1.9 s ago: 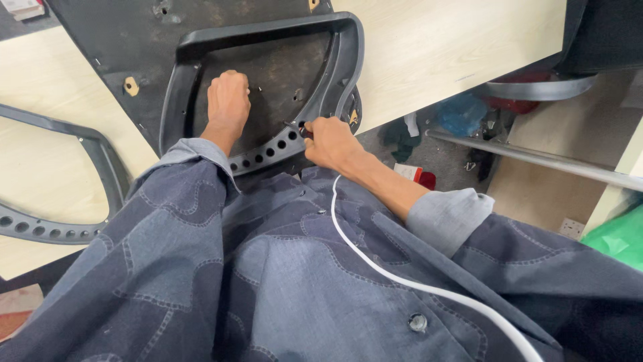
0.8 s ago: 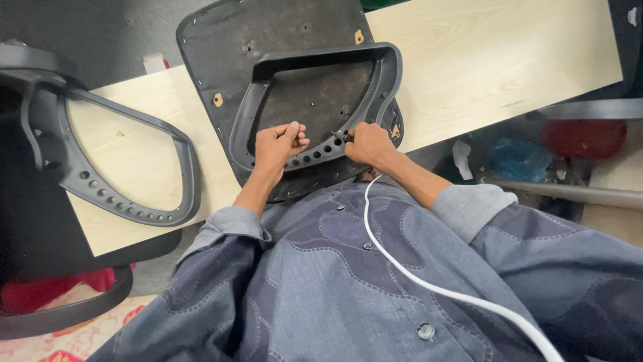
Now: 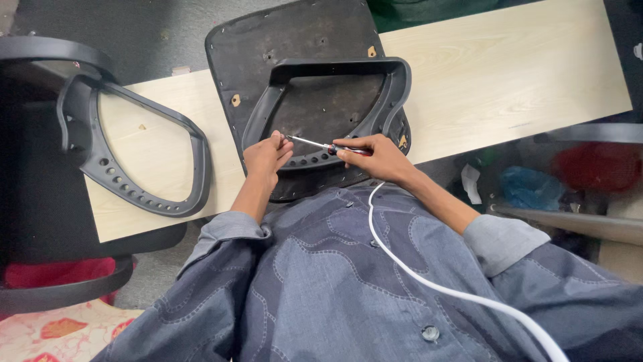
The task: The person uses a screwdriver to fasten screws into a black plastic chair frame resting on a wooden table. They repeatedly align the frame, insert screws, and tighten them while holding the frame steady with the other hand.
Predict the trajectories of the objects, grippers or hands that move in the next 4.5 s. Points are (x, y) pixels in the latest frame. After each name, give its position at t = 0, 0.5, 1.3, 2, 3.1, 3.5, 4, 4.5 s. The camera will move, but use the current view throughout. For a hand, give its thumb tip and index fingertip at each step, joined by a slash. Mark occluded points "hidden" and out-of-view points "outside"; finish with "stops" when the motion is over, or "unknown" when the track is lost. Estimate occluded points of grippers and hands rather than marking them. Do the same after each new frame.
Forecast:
black plastic armrest frame with holes: (366, 127) (366, 127) (366, 127) (366, 127) (365, 134) (370, 137) (376, 135) (356, 101)
screwdriver with red and black handle: (330, 148) (330, 149) (330, 148) (327, 149) (340, 149) (344, 148) stops
small metal screw: (287, 137) (287, 137) (289, 134) (288, 136) (302, 134) (306, 130) stops
left hand: (278, 133)/(285, 139) (280, 134)/(287, 139) (283, 132)/(288, 137) (284, 132)/(291, 138) (284, 184)/(277, 160) (294, 199)/(285, 179) (310, 199)/(293, 182) (318, 178)/(292, 173)
right hand: (341, 155)/(335, 143) (339, 156)/(334, 143) (342, 156)/(335, 142) (337, 157)/(332, 144) (348, 157)/(344, 144) (352, 157)/(348, 144) stops

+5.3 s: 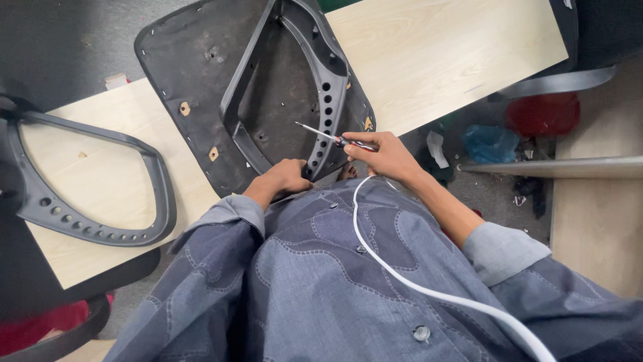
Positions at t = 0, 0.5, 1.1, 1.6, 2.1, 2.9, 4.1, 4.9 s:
screwdriver with red and black handle: (338, 140) (341, 146) (317, 159) (317, 158) (311, 157) (301, 153) (303, 152) (296, 152)
small metal screw: (298, 124) (306, 139) (289, 171) (289, 168) (289, 173) hidden hidden hidden
left hand: (310, 186)/(304, 169) (282, 189)/(267, 155) (280, 186)/(249, 152) (275, 188)/(250, 152) (275, 190)/(251, 152) (286, 189)/(275, 162) (281, 181)/(288, 175) (278, 185)/(286, 176)
right hand: (346, 150)/(343, 136) (353, 159)/(351, 143) (325, 165)/(318, 150) (325, 164)/(317, 149) (318, 162)/(309, 151) (307, 157)/(299, 146) (294, 159)/(309, 147) (285, 167)/(298, 148)

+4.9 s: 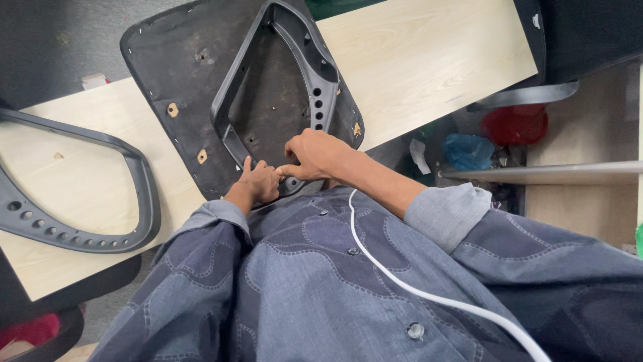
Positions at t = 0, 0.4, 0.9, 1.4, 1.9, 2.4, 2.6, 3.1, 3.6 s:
screwdriver with red and black handle: (292, 158) (292, 162) (287, 164) (288, 167) (289, 170) (289, 168) (289, 170) (287, 170) (293, 161)
left hand: (271, 190)/(278, 181) (270, 187)/(278, 178) (271, 187)/(278, 177) (272, 188)/(280, 178) (278, 191)/(279, 182) (286, 200)/(279, 178) stops
right hand: (282, 173)/(294, 153) (300, 171)/(291, 161) (290, 174)/(281, 156) (282, 177)/(301, 164) (296, 174)/(289, 168) (295, 177)/(291, 162) (298, 172)/(289, 167) (291, 179)/(291, 166) (289, 169)/(302, 161)

